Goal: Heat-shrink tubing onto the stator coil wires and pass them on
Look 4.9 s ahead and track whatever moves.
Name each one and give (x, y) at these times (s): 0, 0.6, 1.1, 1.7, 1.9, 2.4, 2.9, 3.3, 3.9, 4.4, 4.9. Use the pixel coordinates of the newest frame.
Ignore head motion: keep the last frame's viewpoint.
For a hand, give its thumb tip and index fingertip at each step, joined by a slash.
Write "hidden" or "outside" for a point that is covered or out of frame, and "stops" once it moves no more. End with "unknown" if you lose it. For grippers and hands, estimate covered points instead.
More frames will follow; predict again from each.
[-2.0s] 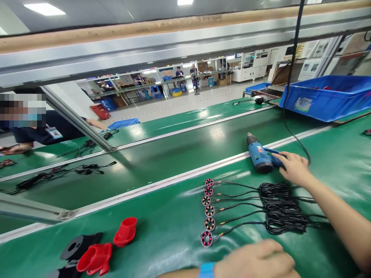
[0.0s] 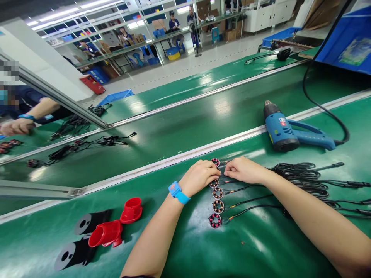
left hand: (219, 177)/(220, 176) (218, 176)/(222, 174) (218, 187)/(219, 186) (220, 184)/(219, 183) (222, 185)/(220, 183) (217, 182)/(217, 184) (215, 181)/(215, 184) (216, 182)/(216, 184) (222, 197)/(222, 197) (219, 193)/(223, 194) (191, 176)/(191, 173)
right hand: (225, 173)/(226, 177) (227, 167)/(227, 173) (224, 179)/(225, 182) (226, 181)/(225, 183) (226, 180)/(225, 183) (228, 181)/(226, 185) (226, 175)/(227, 180) (231, 180)/(230, 184) (229, 187)/(229, 190) (233, 175)/(232, 179) (293, 176)/(287, 157)

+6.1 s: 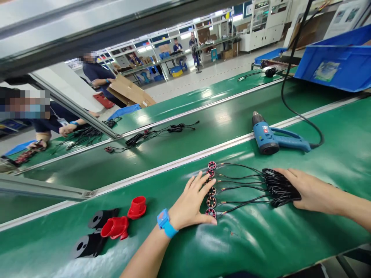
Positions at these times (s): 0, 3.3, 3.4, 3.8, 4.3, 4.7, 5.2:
bunch of six stators with black cables: (264, 188) hidden (363, 110) (363, 110) (363, 110) hidden hidden
pair of stators with black cables: hidden (237, 172) (231, 166) (230, 167) (262, 167) (282, 182) (278, 178)
left hand: (218, 228)/(215, 180) (232, 162)/(235, 151) (197, 142)/(204, 131) (203, 141)/(206, 136) (209, 161)/(214, 152) (224, 189)/(226, 174) (223, 187)/(222, 186)

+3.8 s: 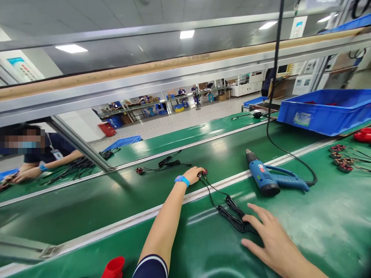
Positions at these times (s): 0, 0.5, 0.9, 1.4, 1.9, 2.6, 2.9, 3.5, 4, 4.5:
pair of stators with black cables: (230, 210) (265, 212) (291, 234) (287, 232) (283, 227) (285, 229) (286, 230) (288, 231) (252, 241) (252, 241)
pair of stators with black cables: (163, 164) (163, 164) (163, 164) (163, 164) (163, 164) (163, 164) (163, 164) (163, 164) (163, 164) (207, 151)
left hand: (200, 178)/(203, 172) (207, 203)/(212, 191) (225, 244)/(226, 220) (224, 242)/(222, 239) (228, 243)/(227, 231) (228, 247)/(226, 232) (229, 249)/(225, 233) (230, 257)/(223, 245) (190, 182)/(187, 176) (187, 160)/(184, 157)
right hand: (247, 238)/(244, 221) (291, 226)/(289, 227) (337, 245)/(328, 242) (239, 242)/(231, 231) (237, 237)/(241, 244) (238, 235)/(239, 243) (238, 239)/(236, 232) (244, 233)/(240, 228) (260, 217)/(255, 209) unknown

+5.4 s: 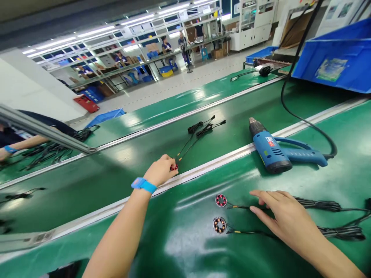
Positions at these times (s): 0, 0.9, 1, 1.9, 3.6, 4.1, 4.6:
pair of stators with black cables: (252, 220) (252, 220) (252, 220) (252, 220) (252, 220) (252, 220) (286, 207)
pair of stators with black cables: (196, 134) (176, 179) (181, 178) (309, 257) (305, 260) (300, 247) (291, 226)
left hand: (176, 171)/(173, 171) (158, 239)/(163, 225) (158, 238)/(163, 226) outside/(224, 275) (227, 259)/(229, 249) (227, 266)/(222, 254) (215, 211)/(220, 207)
right hand: (257, 206)/(253, 196) (198, 152)/(196, 153) (203, 153)/(202, 153) outside/(353, 243) (358, 263)/(355, 253) (339, 260)/(339, 233) (340, 221)/(331, 209)

